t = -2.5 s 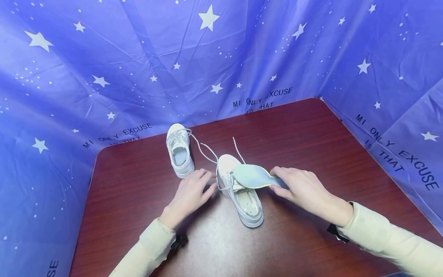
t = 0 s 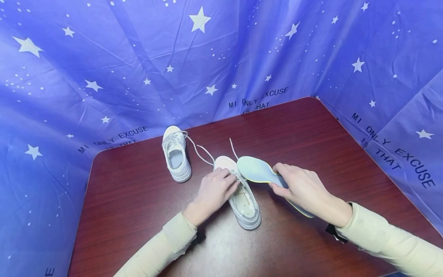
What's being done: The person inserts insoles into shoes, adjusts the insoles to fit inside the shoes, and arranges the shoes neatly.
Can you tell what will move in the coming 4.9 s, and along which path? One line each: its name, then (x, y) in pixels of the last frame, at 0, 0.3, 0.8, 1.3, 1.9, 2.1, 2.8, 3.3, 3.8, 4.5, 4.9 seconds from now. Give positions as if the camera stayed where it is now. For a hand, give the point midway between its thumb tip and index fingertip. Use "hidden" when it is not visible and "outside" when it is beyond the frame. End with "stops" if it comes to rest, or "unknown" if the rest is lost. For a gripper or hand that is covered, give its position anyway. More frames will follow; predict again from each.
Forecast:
blue insole with yellow edge: (275, 181) (275, 180) (276, 184) (274, 192) (268, 191) (262, 190) (255, 189) (251, 187) (241, 183) stops
white lace-up sneaker: (238, 193) (237, 188) (235, 183) stops
left hand: (242, 183) (236, 176) (233, 172) (234, 173) (236, 174) stops
right hand: (279, 180) (279, 179) (281, 184) (280, 191) (270, 187) (265, 187) (264, 195) (268, 190) (257, 186) (267, 198) (265, 191)

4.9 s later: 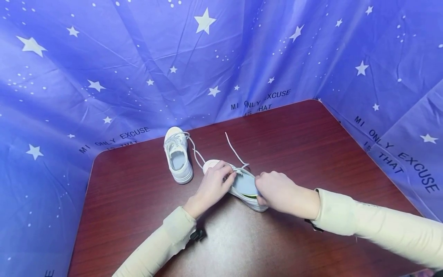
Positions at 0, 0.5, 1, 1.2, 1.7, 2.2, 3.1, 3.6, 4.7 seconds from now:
right hand: (269, 194) (264, 192) (258, 188) (256, 188) (261, 194) (261, 190) (256, 186) (261, 184) (271, 205)

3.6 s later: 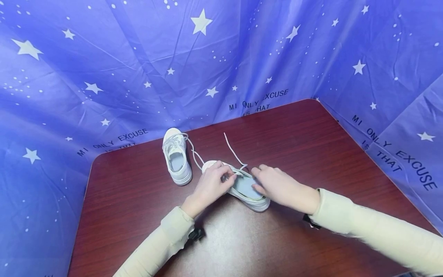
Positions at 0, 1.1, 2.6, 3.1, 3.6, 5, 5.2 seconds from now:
blue insole with yellow edge: (240, 184) (239, 184) (239, 184) (245, 187) (244, 189) (225, 151) (224, 148)
white lace-up sneaker: (236, 186) (235, 185) (235, 186) (237, 186) (236, 187) (225, 145) (224, 143)
left hand: (239, 178) (239, 178) (237, 180) (224, 183) (207, 192) stops
right hand: (260, 184) (270, 205) (265, 201) (254, 177) (249, 177) (241, 139) (239, 136)

